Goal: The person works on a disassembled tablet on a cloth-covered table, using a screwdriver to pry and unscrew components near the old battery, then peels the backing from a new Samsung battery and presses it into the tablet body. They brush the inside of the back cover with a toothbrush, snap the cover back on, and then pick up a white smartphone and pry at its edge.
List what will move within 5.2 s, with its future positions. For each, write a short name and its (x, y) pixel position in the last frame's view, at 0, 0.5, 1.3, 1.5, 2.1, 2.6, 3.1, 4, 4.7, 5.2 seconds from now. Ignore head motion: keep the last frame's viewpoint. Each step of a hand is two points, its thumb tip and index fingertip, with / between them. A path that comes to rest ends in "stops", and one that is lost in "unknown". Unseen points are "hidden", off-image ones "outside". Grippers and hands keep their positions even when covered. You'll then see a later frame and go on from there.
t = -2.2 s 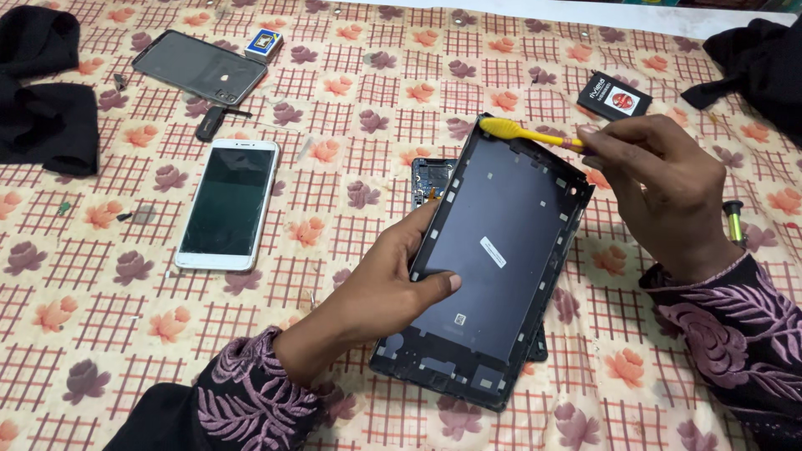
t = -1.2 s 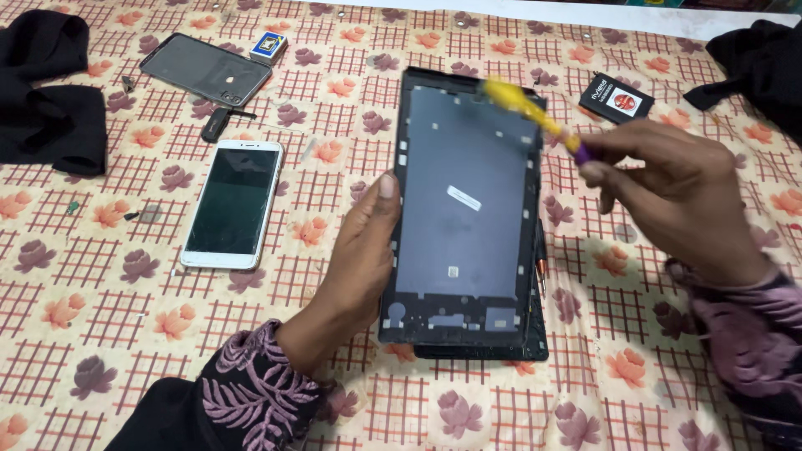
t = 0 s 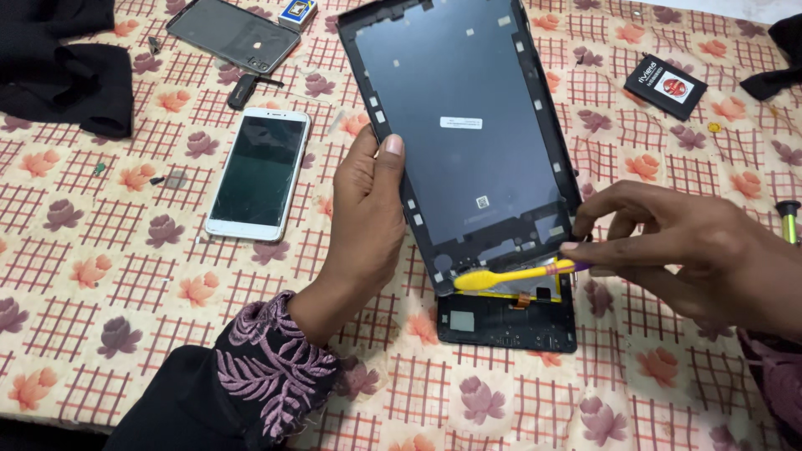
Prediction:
gray Samsung tablet back cover: (461, 140) (451, 134) (484, 153) (465, 145) (512, 175) (466, 146) (468, 147) (494, 161) (472, 195) (516, 102)
yellow and purple toothbrush: (558, 267) (633, 228) (679, 111) (636, 176) (563, 181) (487, 288) (556, 275) (555, 173) (514, 445) (763, 180)
left hand: (394, 139)/(425, 124) (385, 131)/(398, 92) (412, 150)/(430, 115) (401, 144)/(423, 119) (424, 159)/(467, 139) (402, 132)/(418, 99) (401, 126)/(411, 87) (428, 142)/(434, 98) (410, 153)/(403, 115) (442, 142)/(456, 150)
right hand: (607, 270)/(567, 264) (664, 233)/(627, 224) (695, 146)/(690, 124) (659, 190)/(636, 185) (561, 199)/(548, 170) (546, 274)/(501, 269) (623, 272)/(591, 262) (619, 208)/(599, 185) (507, 347)/(503, 302) (614, 185)/(625, 176)

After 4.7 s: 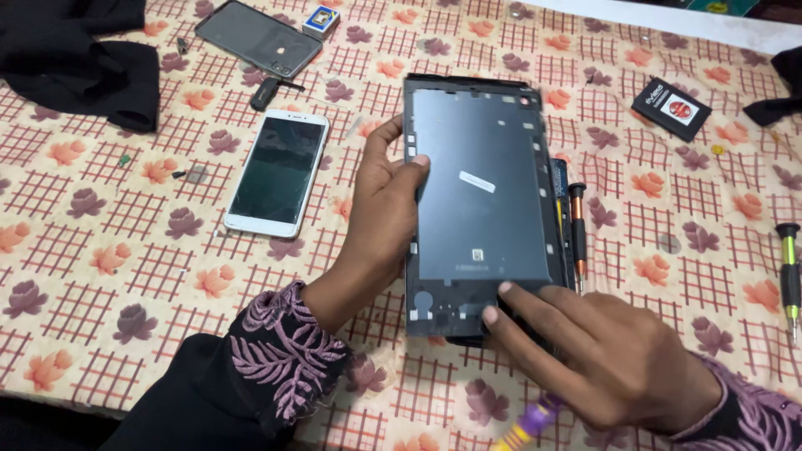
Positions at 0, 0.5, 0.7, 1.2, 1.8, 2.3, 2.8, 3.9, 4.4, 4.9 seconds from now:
gray Samsung tablet back cover: (479, 204) (526, 116) (490, 104) (472, 107) (500, 133) (550, 182) (527, 170) (463, 169) (435, 154) (487, 217)
yellow and purple toothbrush: (533, 420) (759, 191) (707, 155) (617, 145) (593, 128) (557, 173) (706, 166) (687, 209) stops
orange and black screwdriver: (579, 234) (579, 234) (579, 234) (579, 234) (579, 234) (579, 234) (579, 234) (579, 234) (622, 252) (673, 210)
left hand: (421, 160)/(415, 123) (453, 150)/(466, 159) (432, 148)/(442, 139) (411, 136)/(434, 128) (452, 158)/(480, 132) (514, 220)/(541, 180) (458, 164)/(483, 141) (383, 141)/(391, 115) (353, 129)/(367, 104) (422, 171)/(423, 138)
right hand: (509, 352)/(507, 307) (618, 200)/(629, 192) (621, 175)/(616, 180) (606, 192)/(599, 157) (614, 179)/(593, 139) (594, 196)/(573, 157) (704, 173)/(685, 148) (572, 227)/(568, 181) (610, 227)/(614, 212) (612, 197)/(593, 169)

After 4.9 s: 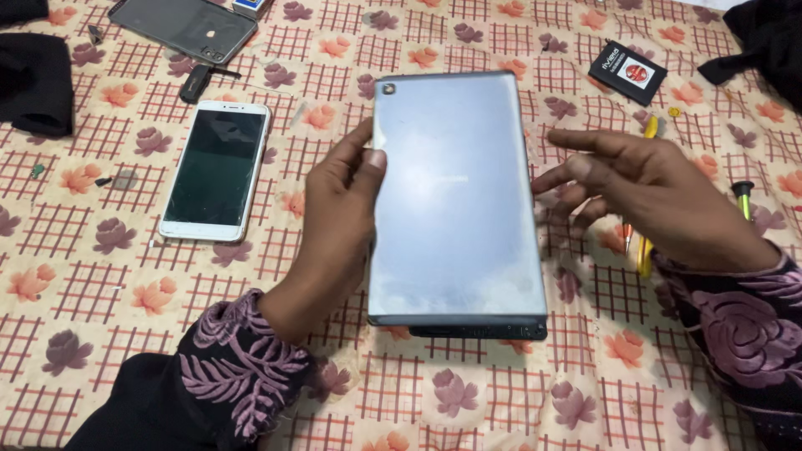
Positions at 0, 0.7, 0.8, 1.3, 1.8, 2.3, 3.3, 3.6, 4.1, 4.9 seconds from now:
gray Samsung tablet back cover: (454, 198) (485, 227) (480, 226) (478, 230) (481, 228) (479, 227) (481, 232) (484, 232) (492, 228) (482, 233)
left hand: (381, 156)/(381, 121) (436, 204)/(420, 155) (432, 207)/(417, 164) (400, 340)/(400, 161) (405, 350)/(414, 170) (417, 343)/(413, 170) (419, 346)/(414, 166) (436, 351)/(422, 177) (447, 352)/(427, 180) (433, 132)/(443, 159)
right hand: (576, 168)/(557, 140) (534, 202)/(534, 165) (528, 203)/(533, 164) (569, 316)/(535, 154) (567, 330)/(531, 169) (552, 324)/(529, 171) (431, 220)/(424, 145) (440, 221)/(438, 141) (489, 146)/(510, 116) (535, 128)/(529, 134)

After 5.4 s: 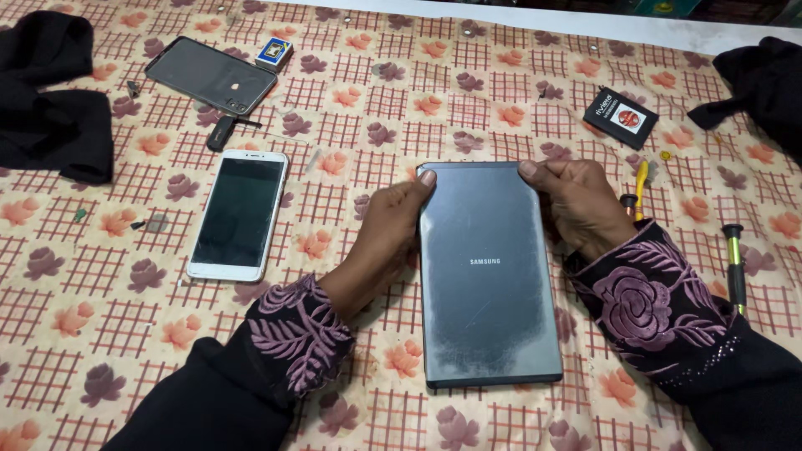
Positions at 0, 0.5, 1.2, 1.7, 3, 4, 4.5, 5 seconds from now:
gray Samsung tablet back cover: (486, 271) (494, 234) (488, 227) (479, 225) (506, 246) (489, 244) hidden hidden
black tablet body with cracked screen: hidden hidden hidden hidden hidden hidden (526, 182) (510, 239)
left hand: (436, 180)/(444, 215) (457, 214)/(467, 216) (442, 212)/(452, 205) (439, 209)/(449, 208) (467, 238)/(474, 225) (456, 227)/(455, 209) (484, 220)/(496, 223) (483, 240)/(488, 204)
right hand: (527, 167)/(520, 187) (532, 163)/(525, 177) (592, 212)/(568, 185) (523, 296)/(513, 269) (479, 343)/(476, 310) (500, 330)/(498, 282) (607, 213)/(603, 194) (536, 261)/(531, 216)

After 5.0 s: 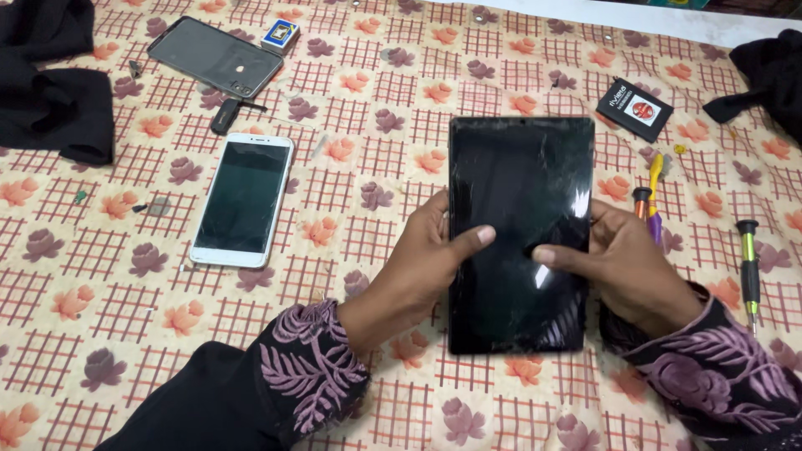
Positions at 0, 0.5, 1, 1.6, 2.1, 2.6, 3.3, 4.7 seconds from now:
black tablet body with cracked screen: (519, 233) (519, 245) (496, 280) (496, 303) (498, 302) (532, 257) (482, 211) (500, 201)
left hand: (492, 233)/(497, 196) (501, 253)/(498, 207) (435, 172)/(456, 177) (452, 190)/(467, 199) (450, 190)/(468, 198) (494, 233)/(510, 241) (440, 193)/(460, 203) (480, 229)/(478, 218)
right hand: (544, 256)/(539, 210) (536, 266)/(535, 219) (513, 296)/(507, 256) (554, 200)/(530, 204) (512, 234)/(507, 221) (555, 191)/(550, 183) (500, 281)/(500, 230) (526, 275)/(517, 216)

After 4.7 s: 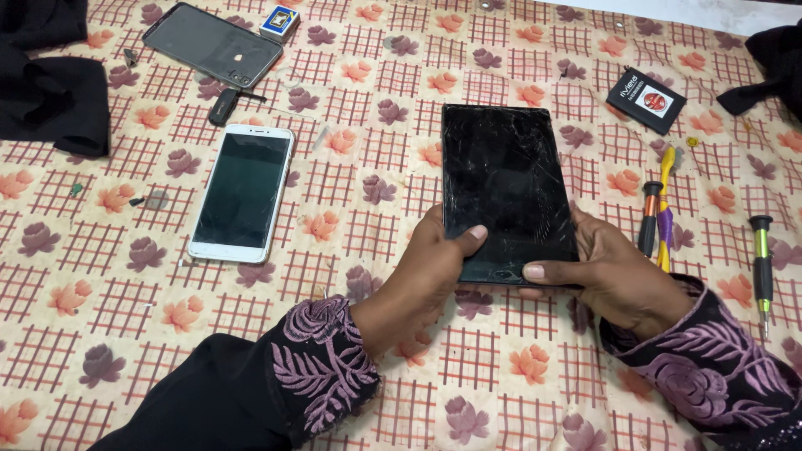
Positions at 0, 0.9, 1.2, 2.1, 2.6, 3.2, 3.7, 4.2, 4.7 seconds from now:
black tablet body with cracked screen: (505, 194) (528, 207) (517, 226) (507, 265) (515, 286) (508, 296) (504, 298) (502, 273) (412, 178)
left hand: (484, 223)/(482, 211) (502, 244)/(497, 217) (500, 234)/(499, 223) (493, 227)/(492, 219) (503, 243)/(499, 231) (457, 186)/(480, 201) (451, 188)/(473, 206) (459, 207)/(459, 234) (352, 140)/(383, 156)
right hand: (531, 270)/(522, 209) (541, 252)/(538, 212) (533, 267)/(522, 230) (526, 269)/(516, 236) (537, 242)/(528, 219) (551, 194)/(534, 202) (538, 189)/(520, 196) (545, 207)/(531, 200) (462, 232)/(438, 212)

